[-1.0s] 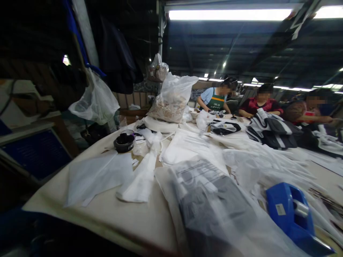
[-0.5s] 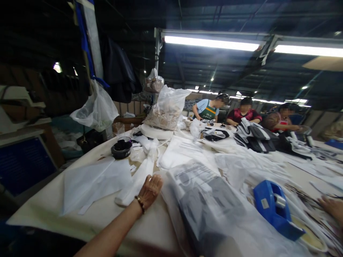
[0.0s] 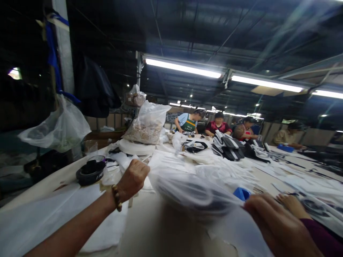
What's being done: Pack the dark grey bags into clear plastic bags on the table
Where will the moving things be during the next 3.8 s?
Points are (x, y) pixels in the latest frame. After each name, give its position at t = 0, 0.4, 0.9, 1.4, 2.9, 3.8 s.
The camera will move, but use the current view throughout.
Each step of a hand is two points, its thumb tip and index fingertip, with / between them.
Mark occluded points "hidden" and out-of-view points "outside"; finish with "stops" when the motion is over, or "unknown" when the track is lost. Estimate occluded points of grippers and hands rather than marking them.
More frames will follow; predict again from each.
dark grey bag in clear plastic bag: (193, 196) (185, 202) (182, 207) (179, 213) (176, 209) (173, 207)
left hand: (143, 169)/(145, 177) (150, 157)/(149, 158) (175, 172)/(169, 173) (176, 177)/(168, 185) (190, 194)/(189, 184) (165, 244)/(172, 234)
right hand: (244, 211)/(243, 215) (234, 169)/(228, 167) (224, 174)/(217, 171) (191, 177)/(197, 180) (216, 193)/(215, 189) (203, 256)/(192, 245)

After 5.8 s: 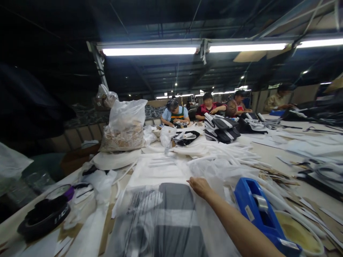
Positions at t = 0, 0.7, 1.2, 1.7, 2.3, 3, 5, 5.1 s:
dark grey bag in clear plastic bag: (163, 225) (161, 235) (161, 233) (165, 229) (166, 229) (165, 227) (161, 230) (160, 231)
right hand: (188, 185)/(191, 184) outside outside outside outside (196, 243)/(201, 252) outside outside

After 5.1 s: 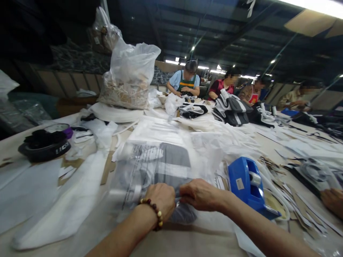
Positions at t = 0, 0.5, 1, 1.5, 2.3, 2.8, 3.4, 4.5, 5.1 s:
dark grey bag in clear plastic bag: (159, 178) (159, 179) (157, 180) (156, 181) (152, 179) (154, 178) (154, 179) hidden (152, 190)
left hand: (171, 200)/(168, 203) (170, 202)/(167, 207) (149, 217)/(159, 211) (75, 242)/(97, 239) (99, 198)/(92, 200) (112, 193)/(105, 204) (115, 192)/(115, 188) unknown
right hand: (184, 201)/(185, 204) (188, 182)/(188, 185) (180, 222)/(173, 206) (184, 222)/(174, 206) (183, 224)/(173, 205) (182, 225)/(172, 204) (186, 227)/(170, 205) (280, 223)/(272, 223) unknown

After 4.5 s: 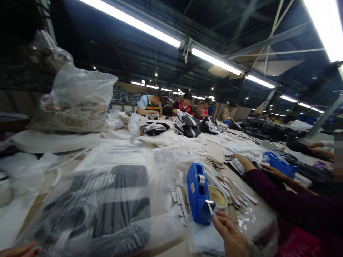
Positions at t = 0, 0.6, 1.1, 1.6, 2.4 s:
dark grey bag in clear plastic bag: hidden (97, 223) (75, 217) (82, 214) (94, 225)

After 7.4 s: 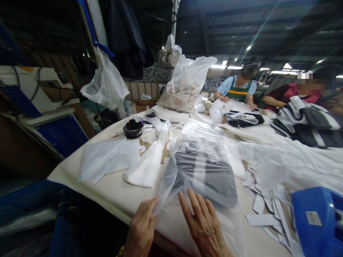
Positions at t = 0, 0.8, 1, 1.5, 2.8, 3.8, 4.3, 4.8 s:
left hand: (151, 210)/(160, 198) (155, 202)/(159, 195) (153, 201)/(158, 195) (156, 204)/(164, 197) (149, 204)/(168, 202) (161, 199)/(169, 202) (171, 172)/(169, 179) (170, 169)/(167, 179)
right hand: (196, 212)/(181, 195) (182, 217)/(176, 218) (169, 212)/(162, 201) (147, 252)/(142, 223) (174, 217)/(165, 204) (232, 230)/(219, 221) (230, 196)/(226, 204) (225, 189)/(230, 199)

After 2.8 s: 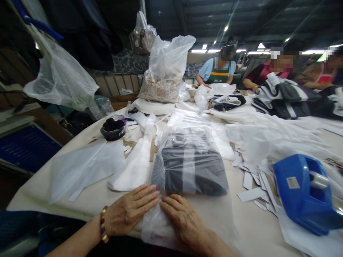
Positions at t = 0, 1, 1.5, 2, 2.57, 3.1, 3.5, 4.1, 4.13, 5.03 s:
dark grey bag in clear plastic bag: (190, 166) (190, 163) (190, 163) (189, 163) (188, 161) (190, 160) (187, 159) (189, 157) (191, 157) (189, 160)
left hand: (140, 210)/(161, 203) (152, 202)/(162, 202) (160, 171)/(159, 177) (159, 167)/(157, 178) (156, 161)/(150, 160) (192, 160)/(194, 147) (193, 161)/(194, 149) (194, 162)/(194, 150) (193, 162)/(195, 150) (195, 161)/(193, 147)
right hand: (169, 216)/(157, 205) (226, 215)/(213, 209) (222, 181)/(219, 190) (216, 175)/(221, 183) (215, 171)/(218, 178) (217, 167)/(218, 177) (335, 203)/(327, 201) outside outside unknown

